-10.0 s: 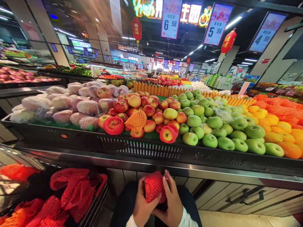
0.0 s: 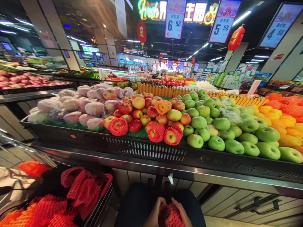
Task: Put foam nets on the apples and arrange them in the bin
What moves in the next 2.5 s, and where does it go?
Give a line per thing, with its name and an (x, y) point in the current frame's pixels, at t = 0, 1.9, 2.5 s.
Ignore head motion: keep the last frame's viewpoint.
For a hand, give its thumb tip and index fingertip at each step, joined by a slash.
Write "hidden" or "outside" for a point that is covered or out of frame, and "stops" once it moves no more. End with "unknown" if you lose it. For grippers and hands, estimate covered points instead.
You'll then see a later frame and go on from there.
apple in red foam net: (172, 216) (140, 132) (140, 132)
red foam net: hidden (72, 177) (58, 176)
left hand: outside/(170, 207) (84, 178)/(75, 190) (74, 173)/(54, 176)

